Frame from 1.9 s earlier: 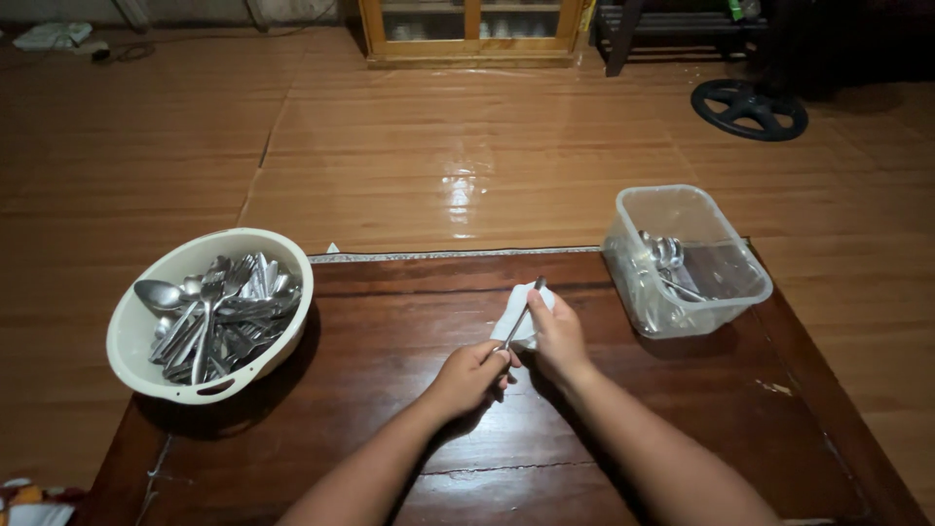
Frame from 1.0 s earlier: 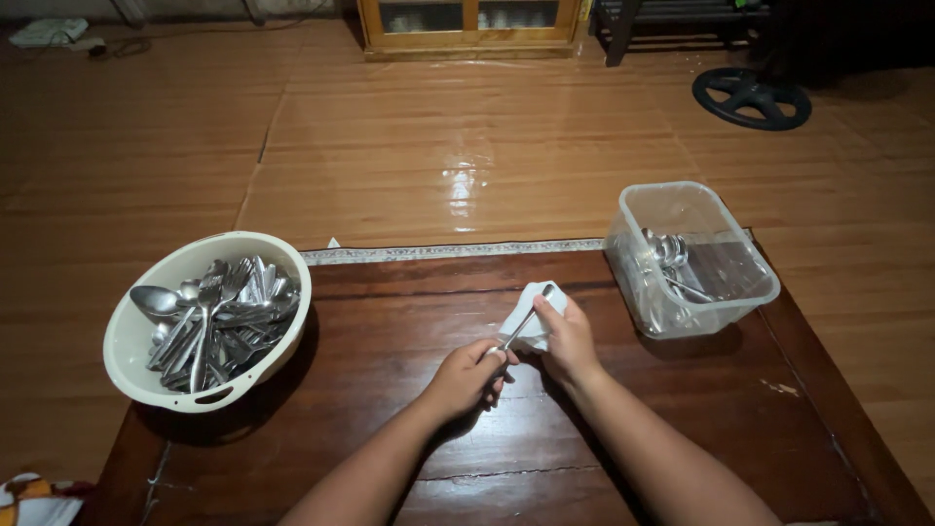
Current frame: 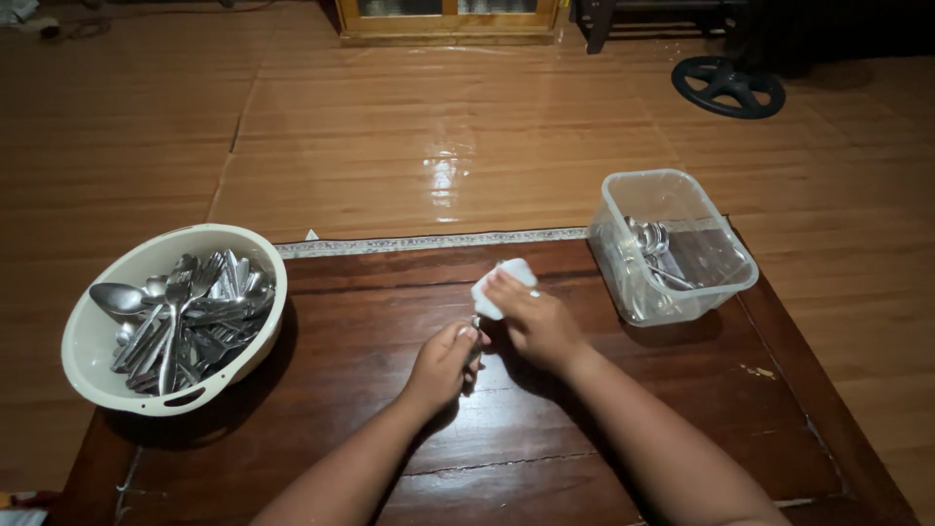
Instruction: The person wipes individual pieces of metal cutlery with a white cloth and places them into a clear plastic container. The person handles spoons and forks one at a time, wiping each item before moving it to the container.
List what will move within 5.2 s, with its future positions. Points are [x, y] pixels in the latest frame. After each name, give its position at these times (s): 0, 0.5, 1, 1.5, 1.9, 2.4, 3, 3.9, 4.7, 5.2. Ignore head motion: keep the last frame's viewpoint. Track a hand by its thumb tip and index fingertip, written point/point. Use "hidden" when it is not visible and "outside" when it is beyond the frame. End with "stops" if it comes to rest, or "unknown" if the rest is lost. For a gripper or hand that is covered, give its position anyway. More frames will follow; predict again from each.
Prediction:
white cloth: [503, 286] [491, 295] [494, 300] [507, 287] [501, 296] [501, 288] [498, 288] [504, 289] [647, 232] [680, 237]
metal spoon: [478, 320] [476, 336] [481, 329] [492, 318] [489, 324] [487, 319] [485, 322] [490, 319] [634, 216] [677, 229]
left hand: [469, 332]/[486, 346] [466, 329]/[482, 337] [472, 332]/[485, 347] [478, 335]/[488, 353] [476, 336]/[484, 355] [474, 333]/[486, 348] [474, 332]/[486, 344] [476, 326]/[490, 336] [581, 231]/[607, 281] [681, 264]/[662, 268]
right hand: [505, 309]/[484, 289] [507, 319]/[476, 311] [505, 307]/[490, 304] [522, 292]/[506, 289] [522, 306]/[503, 301] [518, 300]/[500, 296] [513, 303]/[493, 302] [510, 306]/[500, 296] [635, 249]/[641, 221] [687, 235]/[689, 228]

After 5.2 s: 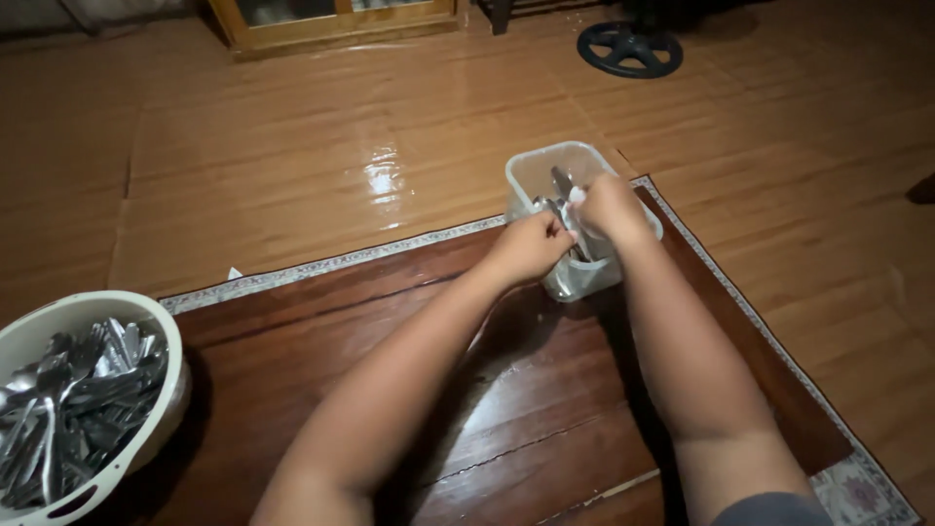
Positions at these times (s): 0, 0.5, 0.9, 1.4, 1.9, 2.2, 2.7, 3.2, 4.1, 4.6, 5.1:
white cloth: [574, 209] [570, 176] [270, 233] [77, 395] [12, 455] [19, 458] [24, 455] [21, 465] [331, 354] [373, 310] [368, 305]
large metal spoon: [17, 394] [17, 394] [17, 394] [17, 394] outside outside outside outside [370, 364] [392, 322] [388, 320]
left hand: [573, 239]/[559, 245] [498, 256]/[492, 253] [231, 313]/[232, 307] outside outside outside outside outside [275, 337]/[294, 329] [350, 323]/[323, 339] [381, 349]/[392, 360]
right hand: [580, 207]/[582, 198] [582, 188]/[572, 177] [295, 252]/[286, 231] [77, 374]/[64, 358] [14, 439]/[1, 419] [20, 440]/[10, 418] [31, 441]/[16, 420] [32, 451]/[14, 427] [333, 340]/[316, 317] [365, 308]/[372, 293] [363, 310]/[368, 290]

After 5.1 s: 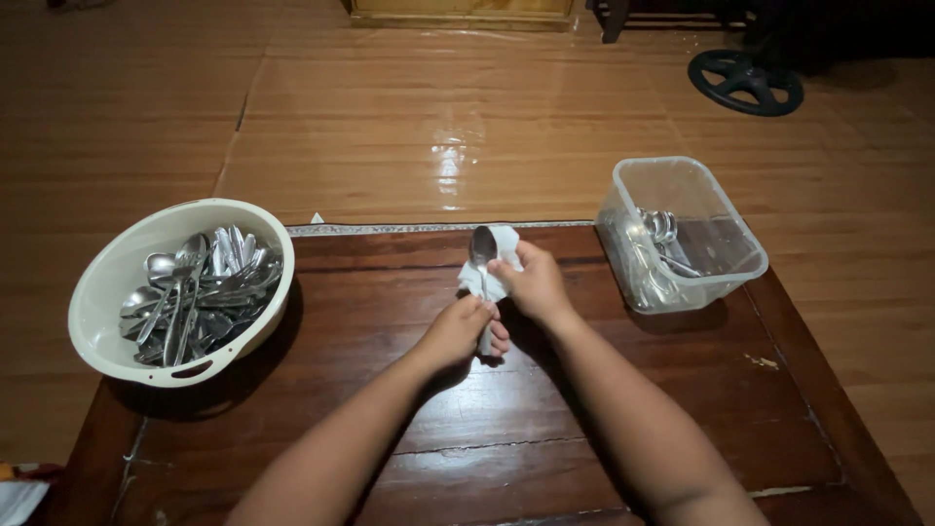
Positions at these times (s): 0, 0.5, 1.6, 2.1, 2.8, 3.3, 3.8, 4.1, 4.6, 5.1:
white cloth: [492, 263] [485, 243] [493, 239] [493, 236] [484, 234] [494, 239] [494, 246] [526, 214] [495, 241] [506, 238]
large metal spoon: [485, 288] [476, 279] [473, 278] [476, 278] [470, 277] [473, 280] [477, 285] [482, 265] [479, 293] [483, 286]
left hand: [497, 306]/[503, 319] [474, 282]/[487, 292] [472, 288]/[482, 299] [472, 285]/[485, 302] [471, 283]/[483, 284] [476, 287]/[485, 298] [479, 287]/[484, 301] [467, 273]/[484, 286] [479, 288]/[484, 295] [482, 295]/[490, 300]
right hand: [488, 266]/[494, 250] [492, 271]/[470, 254] [500, 270]/[476, 251] [503, 267]/[478, 251] [495, 265]/[473, 253] [508, 270]/[482, 256] [508, 287]/[480, 264] [531, 248]/[531, 205] [501, 277]/[485, 265] [520, 270]/[495, 256]

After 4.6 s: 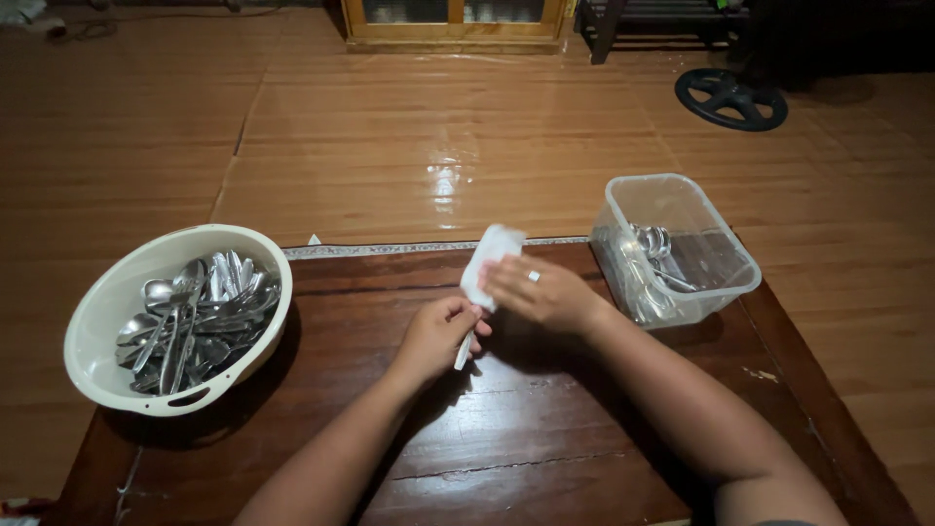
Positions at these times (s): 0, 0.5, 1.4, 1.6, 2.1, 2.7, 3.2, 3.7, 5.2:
white cloth: [491, 263] [501, 259] [524, 264] [530, 255] [532, 240] [513, 257] [516, 262] [515, 276] [518, 269]
large metal spoon: [476, 314] [480, 307] [476, 286] [485, 282] [494, 278] [493, 306] [497, 307] [493, 313] [505, 307]
left hand: [476, 310]/[481, 316] [479, 317]/[487, 322] [464, 283]/[474, 290] [466, 283]/[474, 290] [487, 285]/[499, 280] [492, 313]/[503, 306] [489, 314]/[503, 303] [493, 322]/[504, 316] [489, 325]/[506, 317]
right hand: [498, 298]/[481, 286] [516, 291]/[491, 277] [514, 304]/[489, 284] [533, 287]/[510, 266] [531, 276]/[519, 245] [516, 297]/[490, 283] [516, 309]/[504, 283] [514, 321]/[494, 300] [540, 297]/[527, 262]

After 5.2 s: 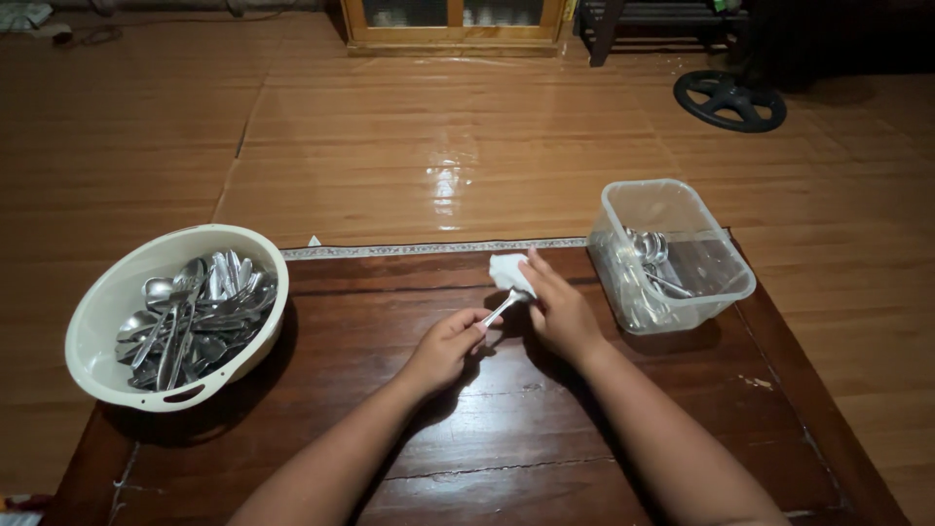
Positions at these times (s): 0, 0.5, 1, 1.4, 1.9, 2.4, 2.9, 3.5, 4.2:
white cloth: [511, 272] [495, 280] [487, 291] [477, 301] [485, 293] [485, 297] [511, 267] [520, 280] [530, 271]
large metal spoon: [498, 310] [485, 310] [479, 316] [476, 320] [483, 319] [478, 321] [489, 304] [500, 294] [513, 298]
left hand: [482, 328]/[499, 319] [476, 323]/[489, 319] [478, 325]/[493, 327] [480, 324]/[484, 341] [482, 321]/[481, 343] [479, 322]/[478, 345] [477, 320]/[491, 311] [491, 319]/[502, 304] [490, 324]/[501, 309]
right hand: [533, 300]/[520, 264] [525, 300]/[509, 273] [509, 309]/[487, 290] [516, 312]/[489, 287] [515, 309]/[495, 288] [519, 306]/[500, 283] [548, 284]/[534, 261] [549, 280]/[535, 250] [530, 274]/[534, 253]

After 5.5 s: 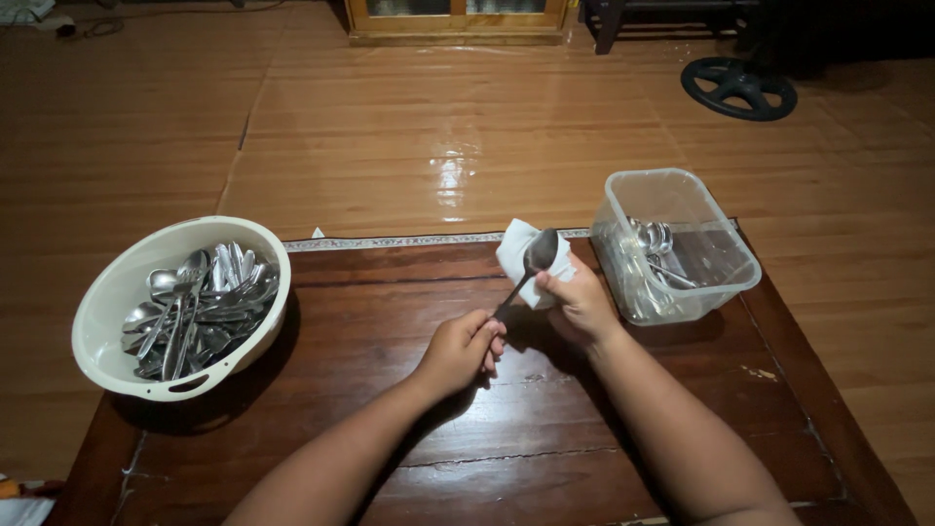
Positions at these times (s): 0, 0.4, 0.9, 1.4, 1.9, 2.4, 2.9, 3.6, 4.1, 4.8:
white cloth: [532, 263] [509, 274] [507, 276] [515, 275] [475, 297] [491, 278] [483, 306] [524, 275] [555, 247] [472, 299]
large metal spoon: [517, 288] [518, 281] [491, 268] [478, 266] [480, 264] [487, 301] [490, 321] [514, 305] [494, 307] [488, 317]
left hand: [499, 324]/[506, 343] [489, 319]/[496, 337] [474, 306]/[479, 323] [465, 301]/[477, 320] [479, 309]/[484, 344] [486, 318]/[491, 344] [492, 324]/[494, 350] [497, 324]/[521, 349] [479, 304]/[497, 341] [503, 336]/[494, 350]
right hand: [532, 269]/[539, 252] [515, 277]/[522, 281] [503, 275]/[512, 296] [518, 286]/[520, 286] [500, 308]/[479, 293] [508, 288]/[494, 271] [497, 313]/[488, 298] [505, 287]/[520, 283] [547, 259]/[558, 257] [490, 318]/[472, 297]

